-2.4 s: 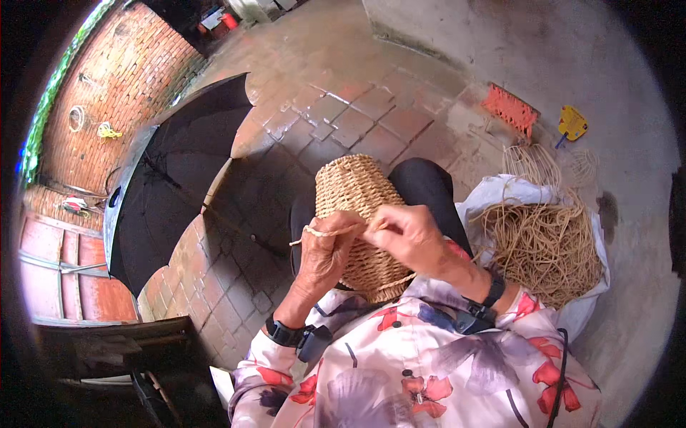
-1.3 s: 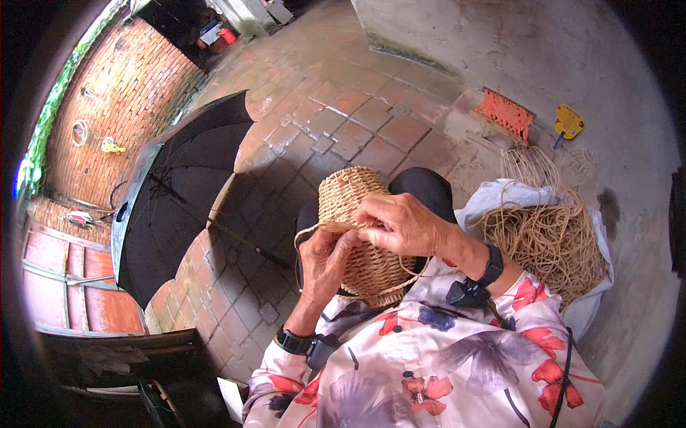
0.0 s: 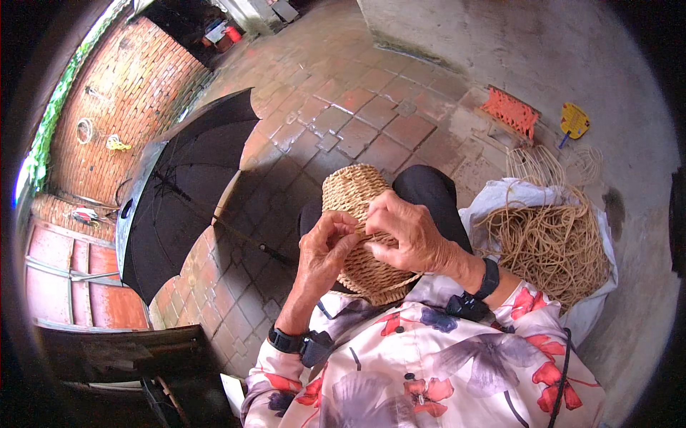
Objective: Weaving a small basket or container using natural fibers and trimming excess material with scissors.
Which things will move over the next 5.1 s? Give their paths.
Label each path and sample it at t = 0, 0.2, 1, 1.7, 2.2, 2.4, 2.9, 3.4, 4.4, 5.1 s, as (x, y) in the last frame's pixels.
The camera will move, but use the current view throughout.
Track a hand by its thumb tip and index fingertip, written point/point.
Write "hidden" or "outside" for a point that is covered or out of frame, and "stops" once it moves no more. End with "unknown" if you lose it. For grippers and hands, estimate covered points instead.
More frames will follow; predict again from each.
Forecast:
single strand of fiber cord: (356, 230) (358, 232) (353, 228) (357, 228) (358, 224) (357, 226) (360, 228) (360, 228) (356, 232) (326, 194)
left hand: (355, 236)/(351, 224) (353, 235)/(348, 222) (354, 234)/(344, 222) (360, 237)/(353, 235) (354, 240)/(349, 243) (350, 237)/(345, 238) (349, 256)/(345, 258) (330, 246)/(328, 241) (330, 256)/(320, 258) (348, 245)/(358, 258)
right hand: (371, 241)/(376, 230) (367, 243)/(376, 236) (366, 236)/(376, 233) (364, 227)/(375, 229) (362, 206)/(378, 208) (365, 202)/(379, 208) (368, 194)/(380, 198) (373, 192)/(380, 195) (365, 199)/(374, 198) (337, 188)/(343, 190)

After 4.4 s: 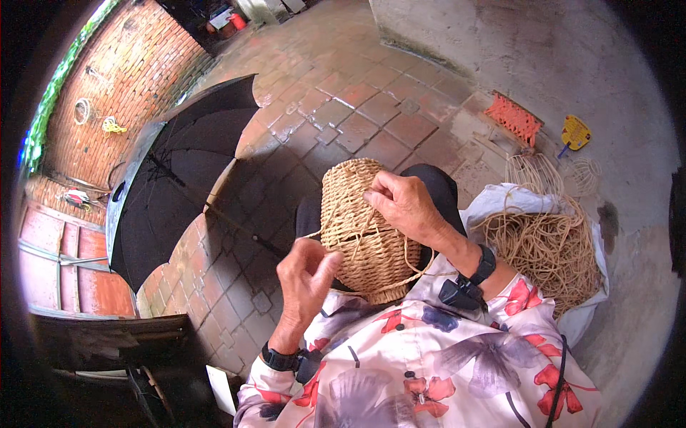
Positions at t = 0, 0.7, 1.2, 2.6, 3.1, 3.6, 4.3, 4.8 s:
small woven basket: (368, 230) (370, 231) (372, 231) (375, 224) (384, 221) (393, 218) (383, 220) (371, 223)
tangled pile of fiber cord: (541, 255) (541, 255) (541, 255) (542, 262) (535, 272) (538, 268) (552, 263) (555, 259)
single strand of fiber cord: (359, 227) (332, 186) (334, 185) hidden hidden hidden hidden hidden
left hand: (330, 251)/(320, 252) (352, 239)/(360, 253) (352, 239)/(355, 256) (350, 230)/(346, 216) (356, 236)/(359, 213) (361, 238)/(374, 215) (353, 230)/(359, 206) (344, 230)/(345, 213)
right hand: (370, 193)/(379, 193) (343, 180)/(349, 182) (357, 173)/(364, 177) (530, 252)/(527, 255) (450, 323)/(445, 319) (506, 302)/(503, 296) (521, 232)/(516, 233) (486, 213)/(489, 213)

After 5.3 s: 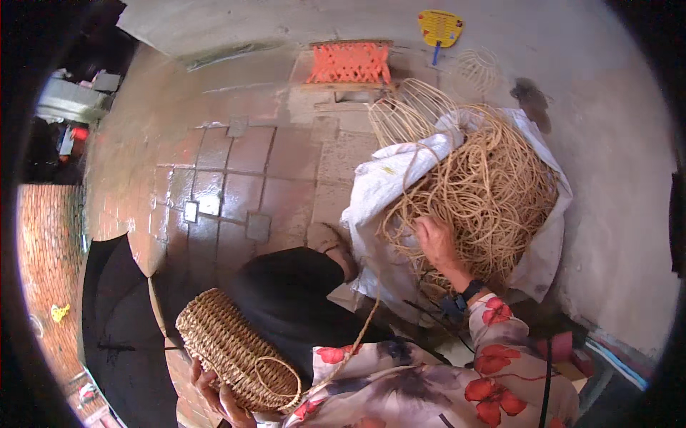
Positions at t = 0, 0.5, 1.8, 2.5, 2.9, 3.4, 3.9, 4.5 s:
small woven basket: (236, 351) (236, 350) (238, 349) (240, 350) (242, 351) (238, 348) (242, 344) (259, 325)
tangled pile of fiber cord: (482, 198) (476, 189) (488, 194) (494, 192) (493, 198) (501, 204) (508, 217) (505, 234)
left hand: (220, 387)/(216, 372) (232, 385)/(222, 376) (232, 393)/(209, 365) (235, 386)/(216, 369) (237, 391)/(219, 373) (234, 391)/(218, 371) (230, 390)/(216, 367) (237, 366)/(212, 316)
right hand: (417, 227)/(420, 219) (401, 189)/(402, 193) (411, 192)/(403, 185) (452, 232)/(449, 224) (482, 231)/(477, 224) (522, 238)/(524, 225) (526, 228)/(527, 214) (365, 248)/(368, 245)

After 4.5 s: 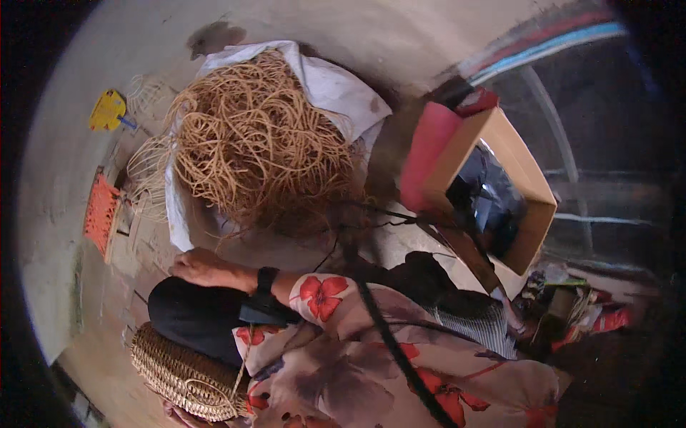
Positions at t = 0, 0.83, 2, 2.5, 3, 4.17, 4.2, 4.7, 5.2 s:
small woven basket: (188, 374) (188, 376) (188, 391) (187, 396) (203, 408) (186, 416) stops
metal scissors: hidden hidden hidden hidden hidden (184, 337) (178, 341) (142, 323) (197, 95)
tangled pile of fiber cord: (259, 141) (259, 141) (245, 141) (253, 151) (238, 148) (249, 146) stops
left hand: (200, 407)/(173, 395) (203, 409)/(171, 392) outside/(178, 410) outside/(190, 427) outside (185, 365)/(197, 352) (176, 361)/(194, 358) (149, 347)/(156, 339) (179, 343)/(175, 341)
right hand: (176, 277)/(182, 272) (241, 235)/(245, 233) (250, 148)/(252, 148) (275, 139)/(280, 142) (264, 136)/(274, 131) (145, 295)/(148, 318) (147, 297)/(146, 316) (168, 357)/(151, 337) (187, 103)/(196, 92)

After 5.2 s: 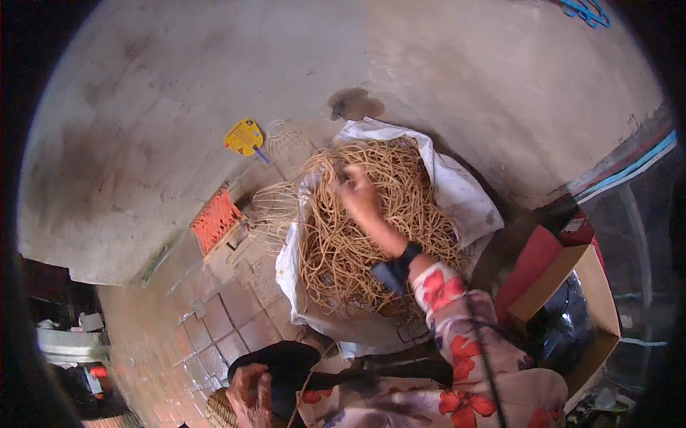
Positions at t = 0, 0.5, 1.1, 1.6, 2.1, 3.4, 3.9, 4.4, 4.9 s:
small woven basket: (220, 411) (220, 411) (220, 411) (220, 411) (220, 411) (220, 411) (220, 411) outside outside
metal scissors: (343, 177) (435, 164) hidden hidden hidden (366, 219) (208, 374) (224, 405) (254, 408)
white woven sack: (386, 235) (389, 236) (379, 244) (372, 242) (378, 243) (264, 399) stops
left hand: (267, 376)/(261, 371) (287, 402)/(285, 395) (296, 408)/(294, 401) (298, 414)/(296, 407) (291, 414)/(292, 405) outside outside outside outside
right hand: (333, 182)/(341, 172) (433, 171)/(445, 165) (399, 298)/(400, 295) (398, 289)/(400, 281) (419, 267)/(421, 264) (361, 216)/(359, 218) (211, 385)/(213, 377) (230, 416)/(221, 400) (273, 419)/(254, 406)

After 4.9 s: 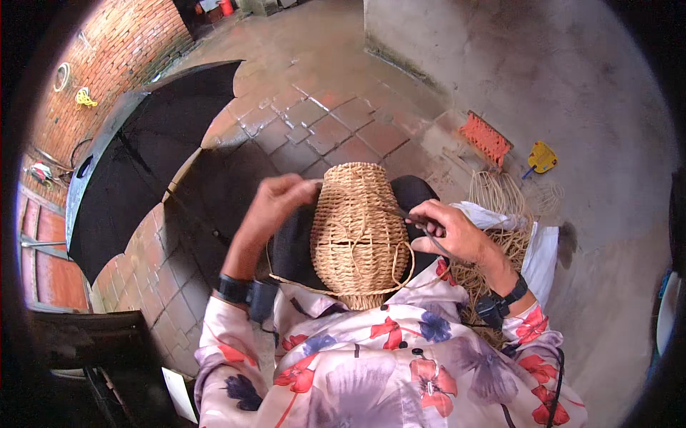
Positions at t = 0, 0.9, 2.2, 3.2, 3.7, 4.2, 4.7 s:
metal scissors: (420, 223) (428, 250) (399, 255) (400, 238) (400, 231) (448, 207) (403, 215)
single strand of fiber cord: (330, 198) (246, 175) (328, 214) (341, 203) (345, 184) (335, 217) (296, 211)
left hand: (310, 185)/(308, 198) (262, 180)/(262, 161) (346, 225)/(339, 219) (350, 213)/(348, 205) (342, 195)/(342, 189) (355, 196)/(351, 191) (348, 197)/(351, 192)
right hand: (414, 250)/(414, 220) (437, 260)/(433, 239) (412, 268)/(404, 243) (417, 253)/(403, 225) (413, 249)/(409, 226) (438, 216)/(446, 198) (403, 229)/(409, 209)

